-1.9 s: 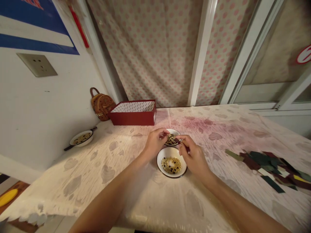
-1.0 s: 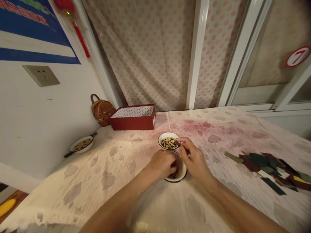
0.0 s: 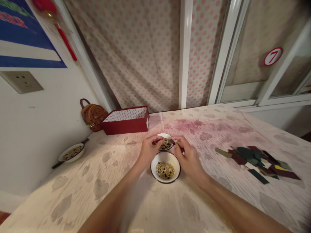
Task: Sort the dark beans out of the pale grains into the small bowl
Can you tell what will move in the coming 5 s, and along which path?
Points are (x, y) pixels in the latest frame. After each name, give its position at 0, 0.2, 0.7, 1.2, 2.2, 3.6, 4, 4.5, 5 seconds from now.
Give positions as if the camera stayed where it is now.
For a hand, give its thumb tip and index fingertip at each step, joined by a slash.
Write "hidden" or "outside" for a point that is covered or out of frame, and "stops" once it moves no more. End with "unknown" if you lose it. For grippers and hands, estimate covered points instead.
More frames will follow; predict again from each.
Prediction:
small dark reddish-brown tool: (173, 142) (173, 141) (174, 141) (173, 142) (169, 146) (171, 144) (168, 146) (168, 146) (172, 143)
left hand: (164, 142)/(165, 141) (162, 145)/(164, 146) (167, 167)/(168, 167) (165, 162)/(167, 161) (164, 145)/(161, 144) (164, 165)/(165, 167) (164, 149)/(162, 145) (164, 145)/(161, 142) (161, 162)/(160, 161)
right hand: (175, 145)/(171, 141) (177, 144)/(172, 140) (176, 145)/(172, 141) (176, 146)/(171, 141) (172, 149)/(168, 145) (174, 147)/(169, 143) (171, 149)/(166, 146) (172, 149)/(167, 146) (176, 147)/(171, 142)

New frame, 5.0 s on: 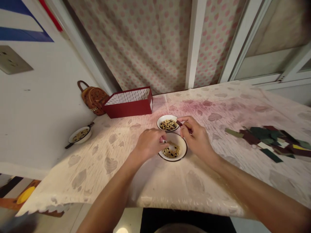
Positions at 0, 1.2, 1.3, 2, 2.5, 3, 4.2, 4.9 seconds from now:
small dark reddish-brown tool: (179, 123) (176, 126) (175, 127) (179, 122) (179, 123) (174, 126) (179, 124) (174, 127)
left hand: (167, 142)/(166, 141) (173, 125)/(173, 129) (174, 125)/(174, 130) (172, 136)/(172, 137) (171, 146)/(173, 148) (173, 129)/(171, 128) (176, 148)/(179, 149) (172, 129)/(170, 124)
right hand: (184, 127)/(178, 123) (178, 129)/(173, 125) (178, 129)/(173, 126) (183, 126)/(178, 121) (183, 127)/(178, 122) (178, 129)/(173, 126) (182, 127)/(177, 123) (178, 130)/(173, 127)

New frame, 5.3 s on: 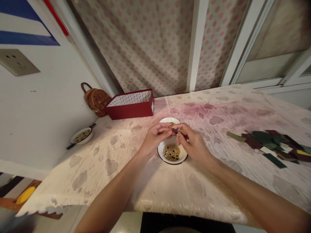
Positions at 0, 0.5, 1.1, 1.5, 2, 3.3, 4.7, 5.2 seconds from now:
left hand: (174, 131)/(171, 126) (169, 136)/(173, 135) (170, 147)/(175, 149) (170, 149)/(173, 151) (173, 132)/(170, 126) (170, 132)/(173, 130) (175, 133)/(171, 128) (168, 134)/(171, 132)

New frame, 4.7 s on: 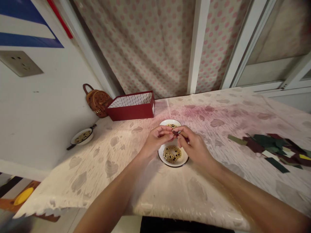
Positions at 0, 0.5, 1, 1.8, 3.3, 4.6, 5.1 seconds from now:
left hand: (175, 135)/(172, 131) (169, 136)/(171, 135) (170, 152)/(172, 155) (175, 135)/(170, 133) (171, 150)/(173, 152) (168, 131)/(169, 129) (172, 157)/(168, 155)

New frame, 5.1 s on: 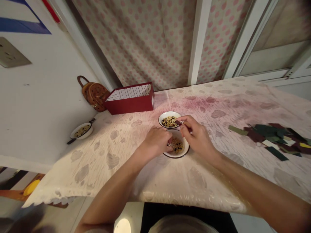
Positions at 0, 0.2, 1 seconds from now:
left hand: (172, 148)/(169, 146) (172, 143)/(170, 146) (175, 123)/(175, 124)

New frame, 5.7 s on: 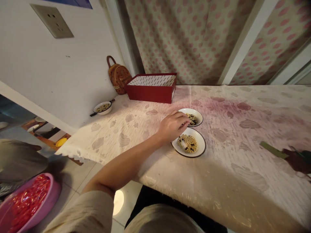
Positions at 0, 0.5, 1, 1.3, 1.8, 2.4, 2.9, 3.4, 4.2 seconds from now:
small dark reddish-brown tool: hidden hidden (268, 84) (207, 115) (210, 118) (197, 123) (195, 123) (204, 119) (204, 119)
left hand: (189, 122)/(190, 124) (190, 125)/(190, 127) (187, 141)/(188, 143) (187, 141)/(185, 143) (184, 138)/(185, 141) (192, 123)/(190, 118) (192, 121)/(190, 117) (186, 129)/(188, 132) (189, 136)/(190, 137)

